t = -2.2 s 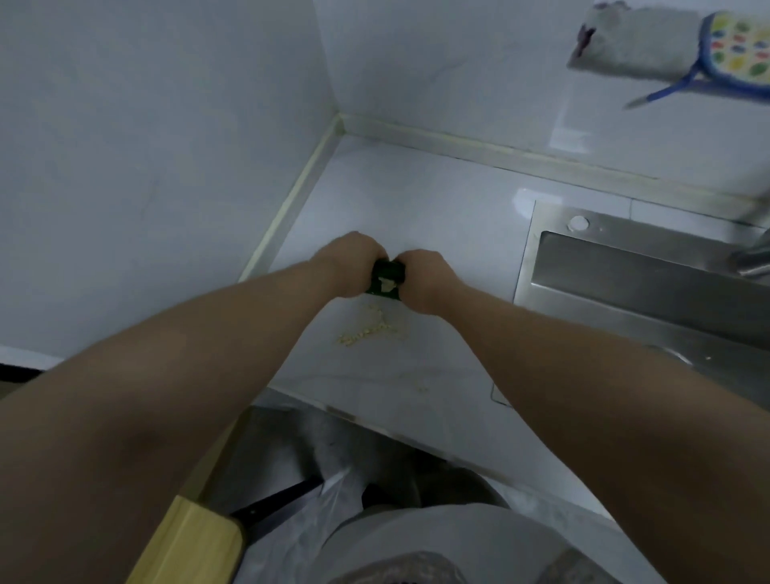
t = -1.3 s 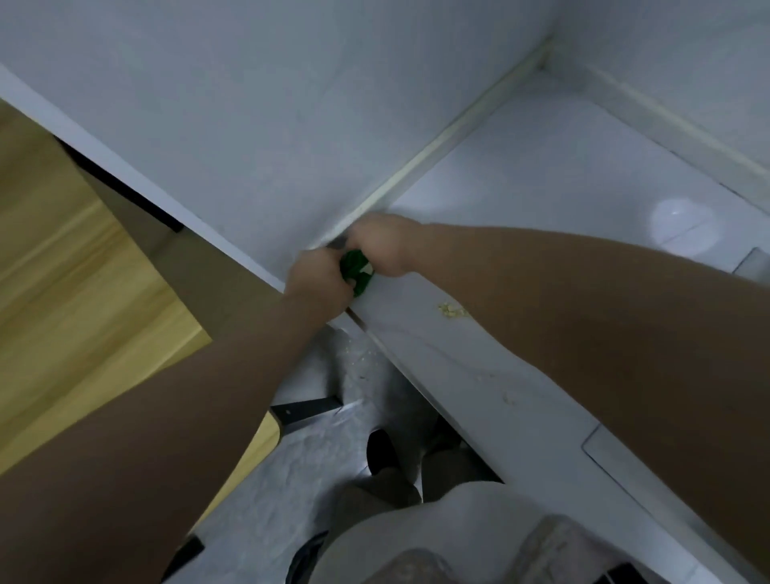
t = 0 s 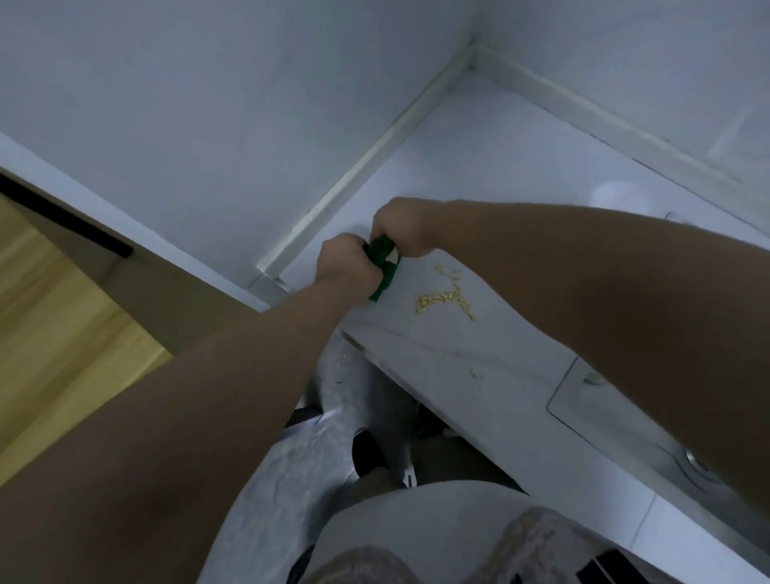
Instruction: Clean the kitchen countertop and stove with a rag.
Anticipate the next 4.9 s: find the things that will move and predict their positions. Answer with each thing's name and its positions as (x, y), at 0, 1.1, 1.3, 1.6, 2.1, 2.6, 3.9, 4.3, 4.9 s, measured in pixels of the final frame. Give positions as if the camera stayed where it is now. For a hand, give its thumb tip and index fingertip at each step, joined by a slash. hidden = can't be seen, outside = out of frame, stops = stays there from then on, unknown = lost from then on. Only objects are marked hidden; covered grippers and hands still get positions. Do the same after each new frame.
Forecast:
green rag: (381, 264) (467, 319) (469, 331) (509, 315) (553, 383) (507, 383) (450, 338) (528, 348) outside
left hand: (371, 265)/(364, 267) (454, 317)/(447, 307) (454, 325)/(453, 319) (491, 300)/(493, 304) (535, 353)/(545, 372) (498, 359)/(502, 366) (438, 312)/(457, 322) (467, 302)/(505, 278) outside
right hand: (404, 239)/(391, 251) (488, 319)/(474, 315) (489, 338)/(481, 333) (533, 324)/(523, 323) (558, 395)/(567, 410) (499, 392)/(503, 394) (454, 351)/(465, 357) (534, 372)/(535, 361) outside

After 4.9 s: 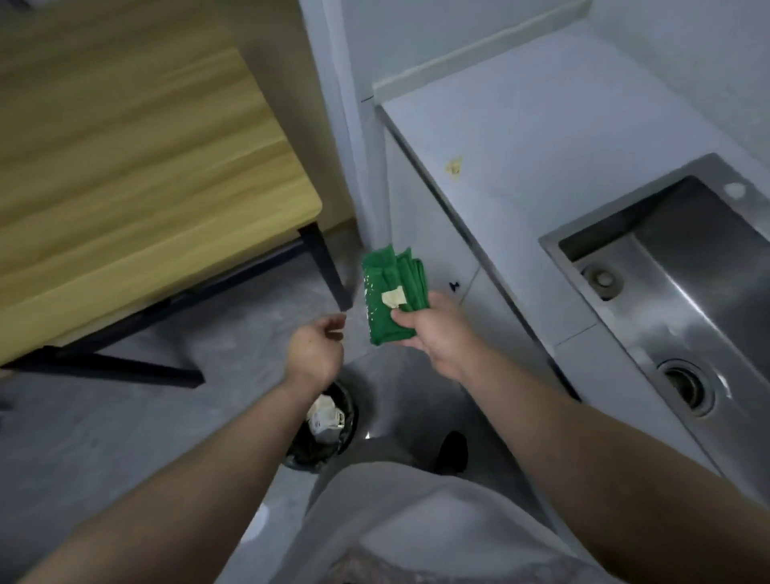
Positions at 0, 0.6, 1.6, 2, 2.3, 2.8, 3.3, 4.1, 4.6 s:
green rag: (395, 295) (292, 395) (305, 418) (297, 419) (298, 419) (303, 415) (315, 406) (319, 417) (318, 418)
left hand: (324, 346)/(342, 319) (280, 411)/(297, 416) (278, 406)/(299, 410) (284, 413)/(305, 415) (282, 411)/(305, 416) (276, 405)/(297, 408) (296, 416)/(308, 426) (301, 414)/(304, 418) (289, 430)/(289, 422)
right hand: (390, 318)/(389, 301) (295, 406)/(296, 404) (317, 428)/(317, 419) (311, 427)/(310, 417) (314, 430)/(312, 418) (319, 429)/(317, 417) (314, 420)/(318, 413) (316, 423)/(319, 420) (317, 424)/(323, 423)

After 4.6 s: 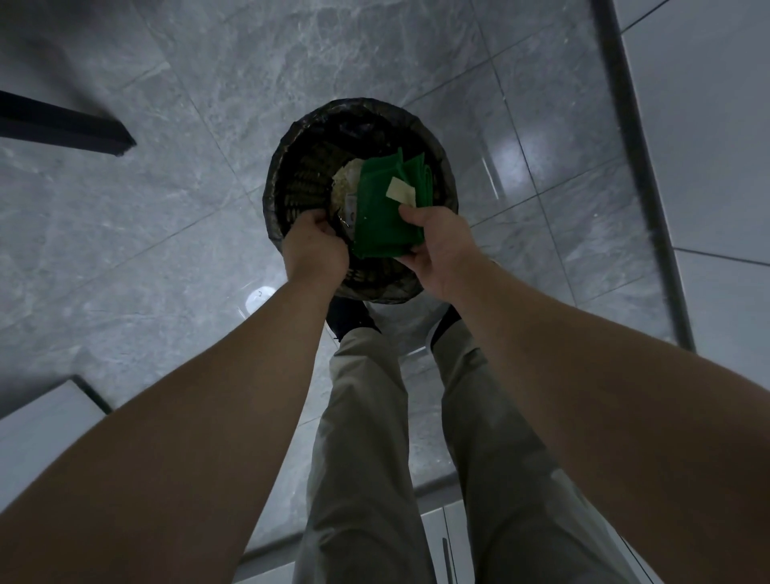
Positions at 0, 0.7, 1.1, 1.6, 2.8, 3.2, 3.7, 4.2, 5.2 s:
left hand: (328, 229)/(323, 213) (298, 206)/(338, 219) (294, 215)/(322, 229) (303, 253)/(287, 257) unknown

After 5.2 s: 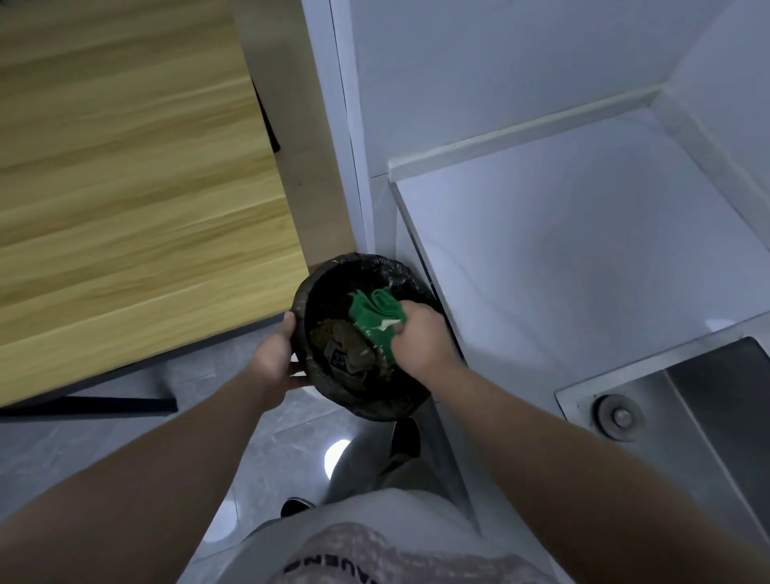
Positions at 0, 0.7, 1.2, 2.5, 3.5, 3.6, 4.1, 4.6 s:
green rag: (378, 319) (491, 253) (569, 279) (385, 338) (434, 338) (464, 319) (409, 389) (442, 377)
trash bin with black liner: (368, 337) (370, 343) (373, 342) (369, 349) (374, 405) (376, 405) (385, 411) (388, 418)
left hand: (293, 312)/(321, 328) (313, 326)/(320, 342) (328, 342)/(326, 344) (322, 351)/(321, 351) (321, 395)/(323, 395) (323, 395)/(327, 394) (330, 400)/(331, 395) (334, 406)/(336, 401)
right hand: (400, 331)/(392, 325) (505, 273)/(497, 266) (574, 304)/(588, 292) (417, 342)/(403, 318) (468, 350)/(462, 325) (498, 337)/(496, 316) (436, 399)/(422, 375) (455, 409)/(453, 397)

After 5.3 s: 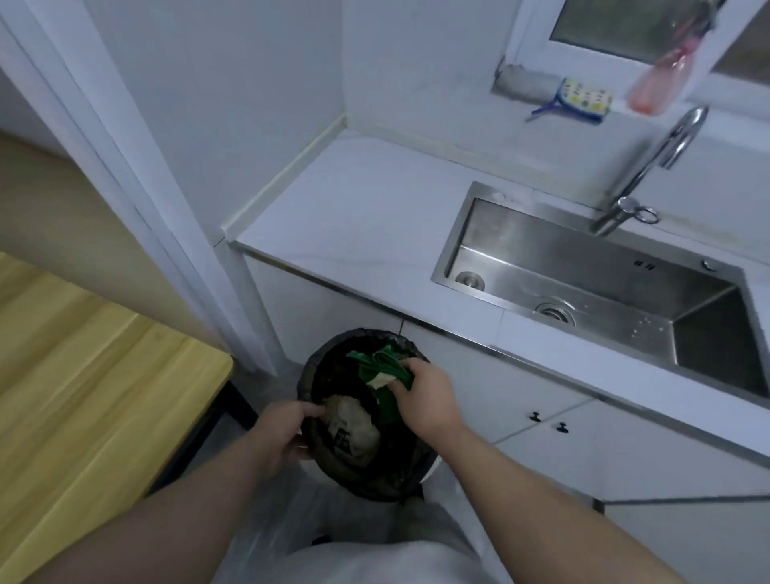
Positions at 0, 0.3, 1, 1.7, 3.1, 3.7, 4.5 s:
green rag: (383, 373) (417, 417) (589, 478) outside outside outside outside
trash bin with black liner: (369, 414) (401, 461) (520, 490) (717, 563) (564, 580) (562, 562) (600, 581)
left hand: (326, 415)/(325, 416) (355, 449)/(352, 454) (489, 482)/(473, 475) (680, 534)/(669, 533) (554, 549)/(547, 543) (568, 535)/(550, 519) outside
right hand: (396, 376)/(391, 370) (433, 428)/(430, 422) (607, 503)/(601, 501) outside outside outside outside

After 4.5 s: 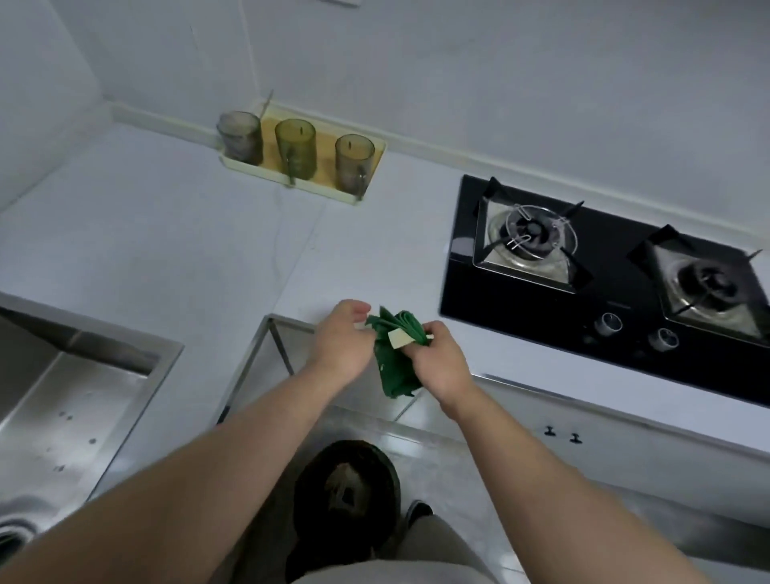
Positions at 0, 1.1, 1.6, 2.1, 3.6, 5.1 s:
green rag: (397, 349) (452, 164) (444, 175) (436, 186) (439, 167) (409, 217)
left hand: (370, 327)/(368, 305) (438, 157)/(447, 158) unknown
right hand: (403, 341)/(411, 337) (468, 167)/(462, 157) unknown

